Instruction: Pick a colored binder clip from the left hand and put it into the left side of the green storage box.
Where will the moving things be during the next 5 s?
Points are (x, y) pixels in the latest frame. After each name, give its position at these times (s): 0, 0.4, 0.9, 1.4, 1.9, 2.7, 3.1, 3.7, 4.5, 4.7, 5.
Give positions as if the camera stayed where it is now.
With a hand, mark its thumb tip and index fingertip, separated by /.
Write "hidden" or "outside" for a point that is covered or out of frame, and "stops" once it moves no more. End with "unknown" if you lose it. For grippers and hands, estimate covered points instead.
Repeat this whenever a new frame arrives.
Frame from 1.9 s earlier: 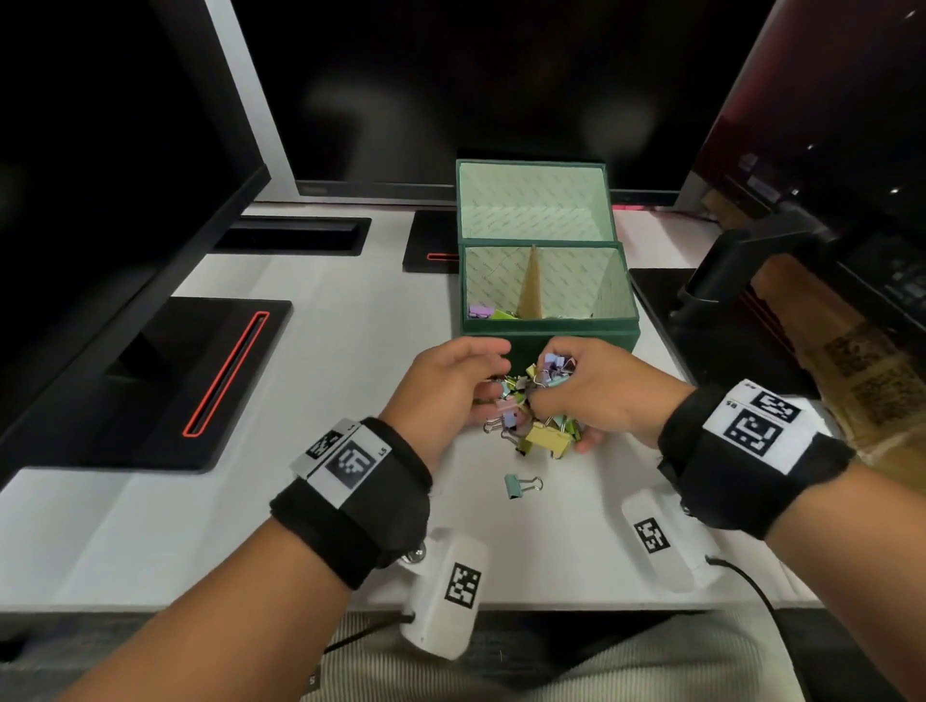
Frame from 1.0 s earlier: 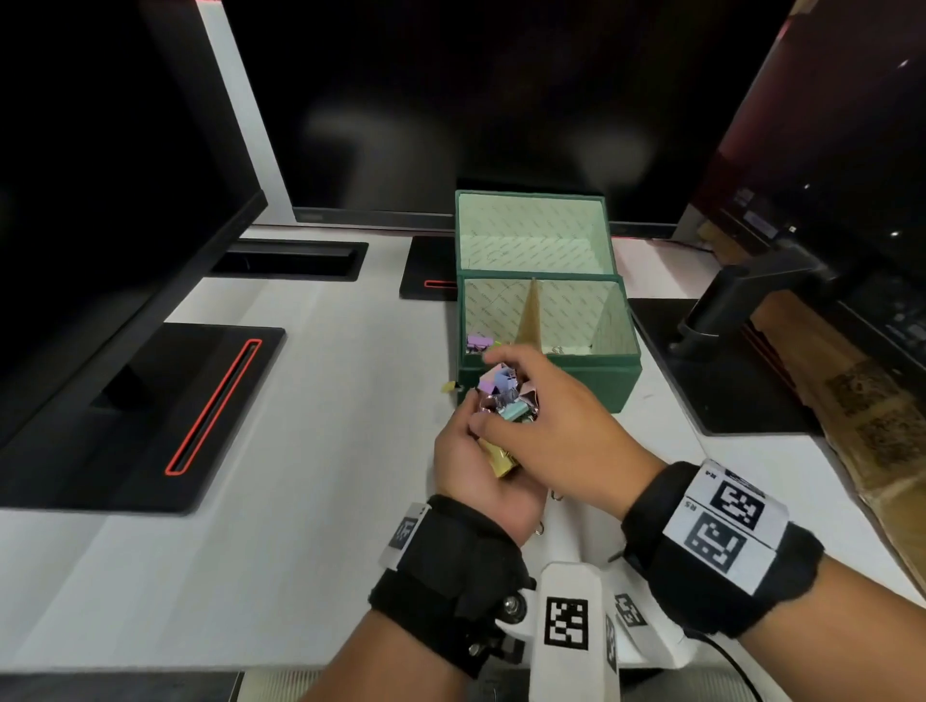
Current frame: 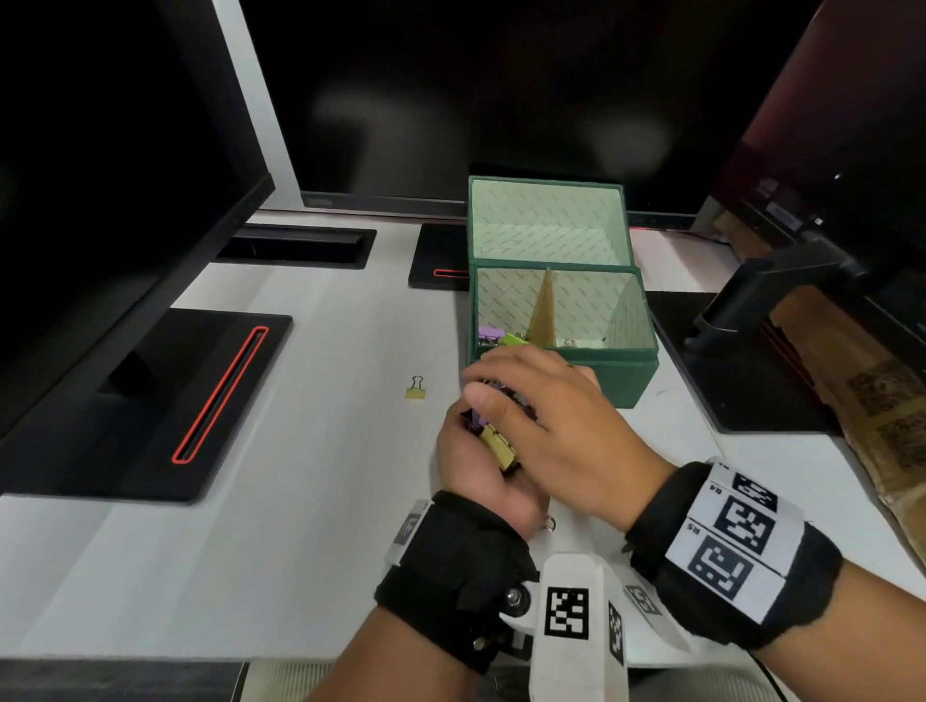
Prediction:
bunch of colored binder clips: (493, 426) (478, 408) (478, 416) (461, 420) (462, 428) (471, 429) (467, 426) (472, 422) (460, 413) (467, 409) (461, 404)
large teal binder clip: hidden (514, 441) (515, 440) (581, 435) hidden hidden hidden hidden hidden hidden hidden
large pink binder clip: hidden hidden (485, 413) (479, 409) (481, 423) (523, 357) hidden hidden hidden hidden hidden
large yellow binder clip: (499, 447) (469, 436) (463, 440) (452, 444) (452, 453) (462, 454) (459, 449) (459, 424) hidden hidden hidden
large teal binder clip: hidden hidden hidden hidden hidden hidden hidden (500, 439) (483, 443) (486, 449) (479, 454)
left hand: (485, 390)/(512, 382) (458, 374)/(489, 348) (443, 381)/(482, 359) (433, 385)/(471, 365) (435, 395)/(471, 373) (438, 394)/(485, 371) (436, 390)/(484, 370) (445, 387)/(490, 361) (428, 388)/(473, 364) (433, 381)/(479, 354) (429, 378)/(480, 353)
right hand: (475, 388)/(453, 381) (503, 434)/(512, 368) (522, 455)/(533, 388) (588, 428)/(554, 410) (503, 340)/(493, 317) (556, 368)/(553, 366) (484, 344)/(494, 350) (482, 394)/(477, 391) (471, 443)/(505, 403) (491, 442)/(514, 399) (476, 470)/(470, 438)

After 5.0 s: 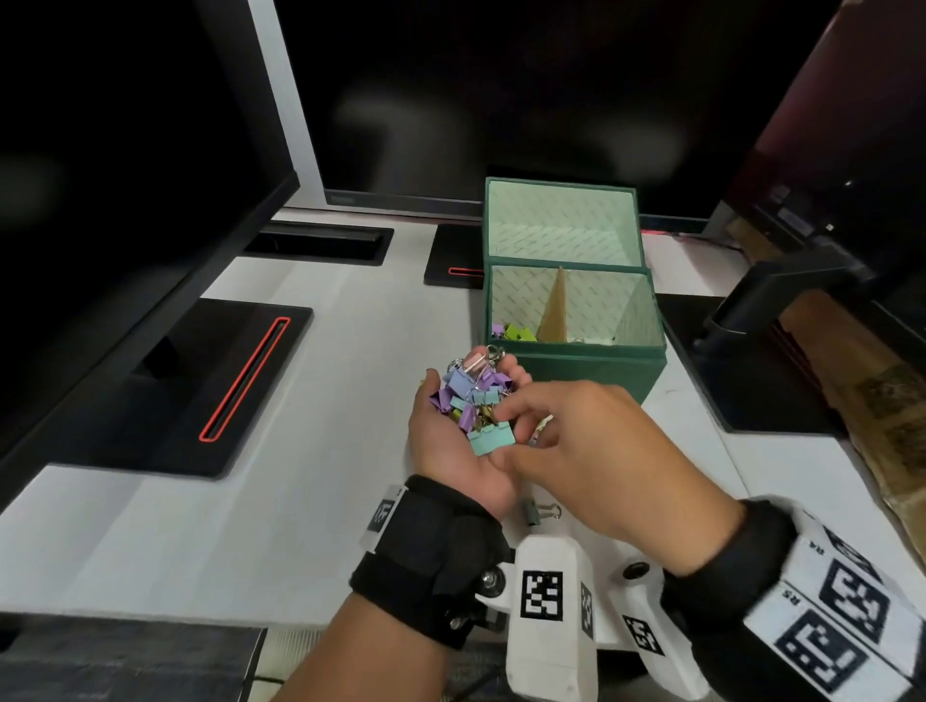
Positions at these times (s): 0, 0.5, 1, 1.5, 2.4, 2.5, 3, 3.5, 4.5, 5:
bunch of colored binder clips: (473, 394) (483, 401) (486, 418) (493, 409) (500, 431) (504, 432) (503, 433) (502, 433) (482, 431) (474, 427)
large teal binder clip: (491, 437) (538, 368) (501, 322) (501, 322) hidden hidden hidden hidden hidden hidden
light blue binder clip: (462, 384) (468, 389) (471, 401) (492, 352) (508, 331) (508, 331) hidden hidden hidden hidden
large pink binder clip: hidden hidden (484, 373) (486, 381) (504, 397) (508, 399) (526, 350) (520, 305) hidden hidden
large purple binder clip: hidden hidden hidden hidden hidden hidden (510, 410) (509, 408) (528, 344) hidden
purple binder clip: hidden hidden hidden hidden hidden hidden hidden (468, 420) (452, 416) (443, 413)
left hand: (444, 368)/(493, 346) (452, 370)/(506, 349) (454, 376)/(506, 366) (468, 362)/(516, 355) (474, 384)/(528, 376) (478, 386)/(533, 377) (475, 382)/(521, 366) (474, 389)/(529, 380) (460, 380)/(519, 372) (454, 381)/(505, 368)
right hand: (487, 453)/(482, 423) (547, 363)/(532, 339) (493, 350)/(486, 349) (534, 342)/(521, 329) (522, 365)/(500, 368) (524, 392)/(492, 385) (529, 356)/(509, 344) (544, 278)/(540, 265) (536, 323)/(536, 317) (490, 320)/(487, 333)

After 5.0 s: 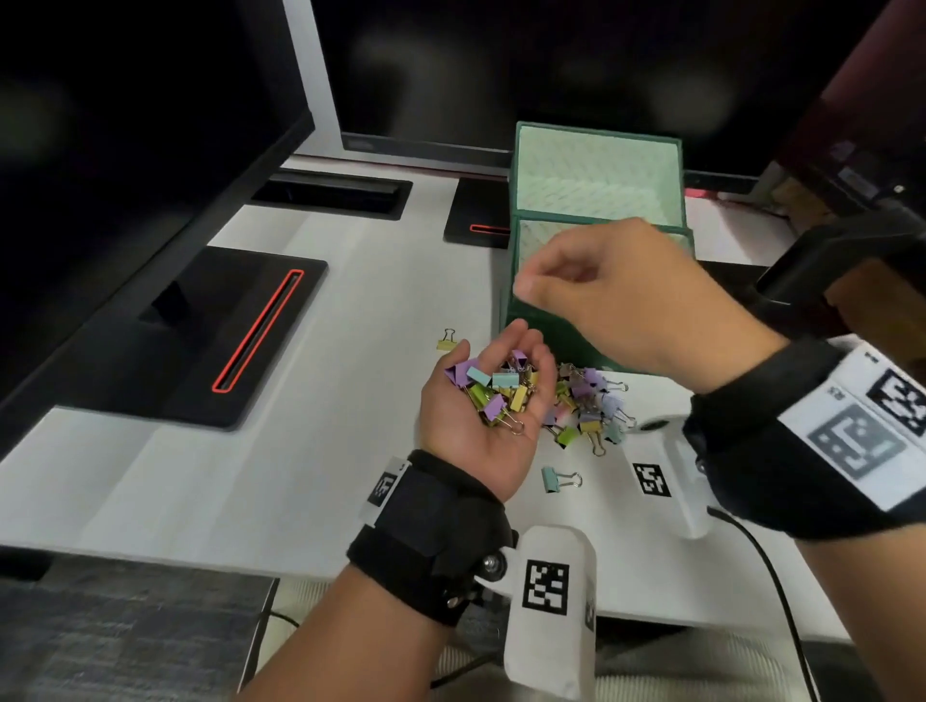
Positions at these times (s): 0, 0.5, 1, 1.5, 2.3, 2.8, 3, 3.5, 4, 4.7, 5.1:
bunch of colored binder clips: (495, 389) (507, 403) (511, 394) (503, 386) (501, 395) (503, 397) (496, 390) (504, 397) (519, 394) (514, 389) (524, 399)
purple binder clip: (463, 373) (482, 364) (561, 269) hidden hidden hidden hidden hidden hidden hidden hidden
lime green binder clip: (479, 395) (484, 398) (489, 401) (482, 397) (495, 399) (492, 401) (497, 393) (502, 367) (576, 212) hidden hidden
small yellow binder clip: hidden hidden hidden hidden hidden hidden hidden hidden (546, 380) (543, 396) (560, 405)
left hand: (476, 341)/(531, 329) (504, 360)/(514, 351) (487, 344)/(544, 334) (474, 343)/(532, 320) (473, 343)/(524, 319) (471, 347)/(517, 330) (469, 346)/(513, 330) (495, 348)/(536, 323) (501, 342)/(554, 329) (498, 340)/(550, 321) (516, 345)/(571, 329)
right hand: (521, 274)/(516, 289) (470, 372)/(464, 351) (559, 273)/(558, 246) (529, 295)/(519, 305) (505, 389)/(462, 364) (498, 397)/(462, 372) (495, 409)/(484, 375) (503, 390)/(504, 346) (585, 197)/(598, 198) (540, 419)/(511, 374) (547, 420)/(537, 401)

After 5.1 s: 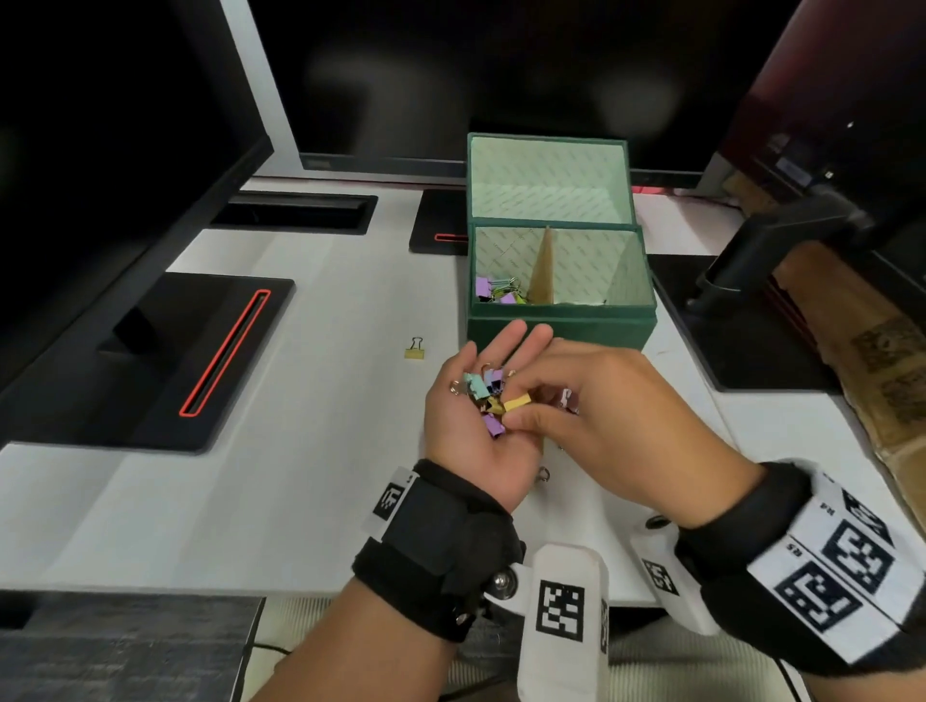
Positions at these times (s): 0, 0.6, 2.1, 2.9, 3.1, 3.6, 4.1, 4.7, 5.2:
bunch of colored binder clips: (486, 400) (515, 354) (514, 370) (506, 376) (506, 376) (514, 375) (513, 380) (511, 378) (506, 376)
small yellow binder clip: (517, 402) (610, 262) hidden hidden hidden hidden hidden hidden hidden
small purple binder clip: hidden hidden hidden (516, 365) (530, 351) (599, 249) (557, 299) (557, 299) hidden
small yellow binder clip: hidden (538, 345) (534, 360) (535, 364) (535, 365) (536, 367) (540, 365) (602, 235) hidden
left hand: (475, 348)/(526, 328) (516, 309)/(568, 306) (514, 324)/(563, 324) (506, 329)/(553, 327) (505, 329)/(558, 330) (508, 328)/(563, 326) (506, 332)/(558, 325) (507, 328)/(564, 327) (512, 337)/(537, 335)
right hand: (505, 418)/(495, 400) (625, 255)/(627, 250) (604, 285)/(614, 259) (509, 377)/(490, 349) (517, 359)/(506, 350) (602, 229)/(613, 228) (525, 382)/(512, 355) (606, 226)/(604, 213) (496, 366)/(479, 345)

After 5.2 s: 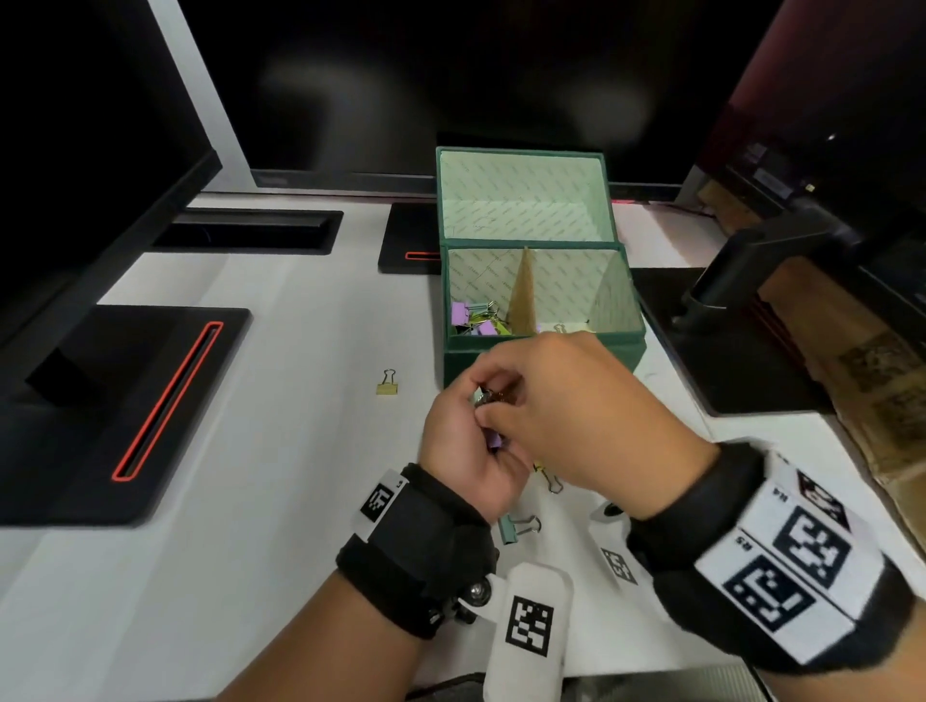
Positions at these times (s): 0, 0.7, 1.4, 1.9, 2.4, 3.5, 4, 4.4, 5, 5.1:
bunch of colored binder clips: (489, 415) (500, 427) (504, 431) (500, 431) (498, 430) (492, 431) (488, 424) (486, 421) (493, 427) (495, 430)
small teal binder clip: hidden (490, 389) (501, 389) (533, 329) hidden hidden hidden hidden hidden hidden
left hand: (493, 370)/(521, 370) (491, 360)/(536, 353) (497, 362)/(548, 357) (492, 359)/(551, 361) (484, 359)/(544, 357) (479, 357)/(540, 357) (471, 363)/(530, 353) (473, 362)/(530, 355) (481, 365)/(541, 358) (478, 364)/(539, 358)
right hand: (478, 410)/(459, 386) (512, 352)/(502, 355) (511, 389)/(489, 373) (535, 339)/(524, 330) (512, 366)/(504, 363) (523, 329)/(515, 328) (474, 440)/(445, 412) (479, 426)/(489, 417) (509, 431)/(477, 413) (504, 445)/(464, 419)

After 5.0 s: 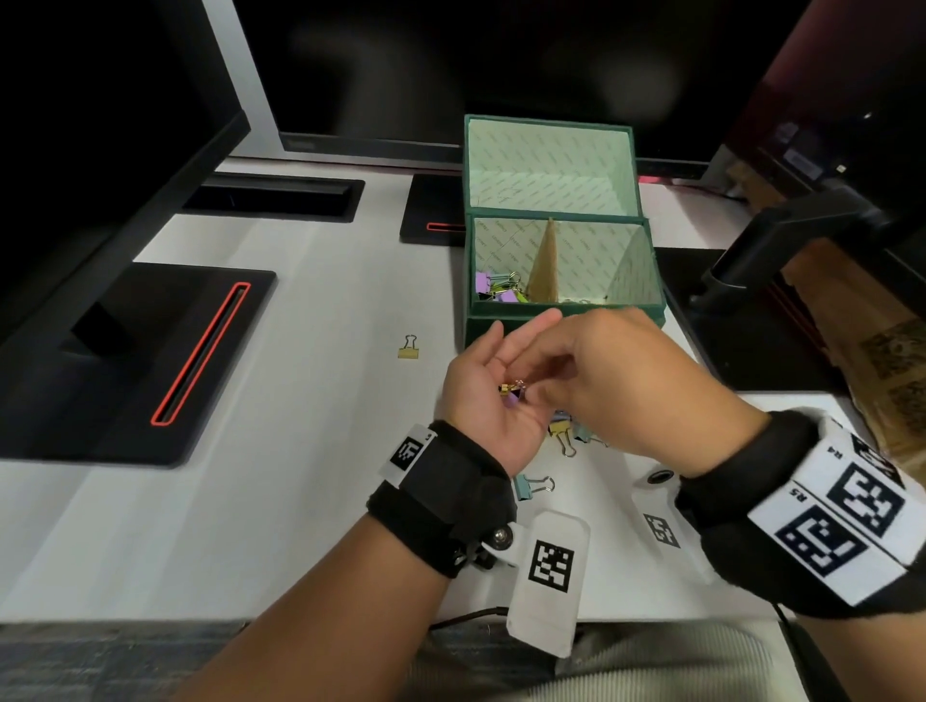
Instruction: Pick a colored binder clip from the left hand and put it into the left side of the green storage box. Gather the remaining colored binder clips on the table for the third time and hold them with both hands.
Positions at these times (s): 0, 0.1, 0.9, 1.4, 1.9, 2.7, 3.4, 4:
pile of colored binder clips: (566, 431) (566, 431) (566, 431) (566, 431) (566, 431) (566, 431) (532, 421) (535, 463)
small purple binder clip: (514, 397) (514, 399) (612, 228) hidden hidden hidden hidden hidden
small yellow binder clip: (506, 388) (508, 389) (520, 367) (520, 367) (555, 286) hidden hidden hidden
left hand: (502, 331)/(562, 325) (499, 330)/(561, 325) (504, 326)/(561, 324) (504, 328)/(545, 325) (514, 321)/(568, 323) (424, 311)/(453, 306) (484, 379)/(486, 360) (533, 528)/(509, 406)
right hand: (529, 393)/(499, 375) (524, 406)/(486, 381) (623, 211)/(634, 208) (530, 359)/(495, 361) (560, 291)/(552, 277) (615, 394)/(565, 357) (499, 421)/(517, 378) (548, 551)/(523, 385)

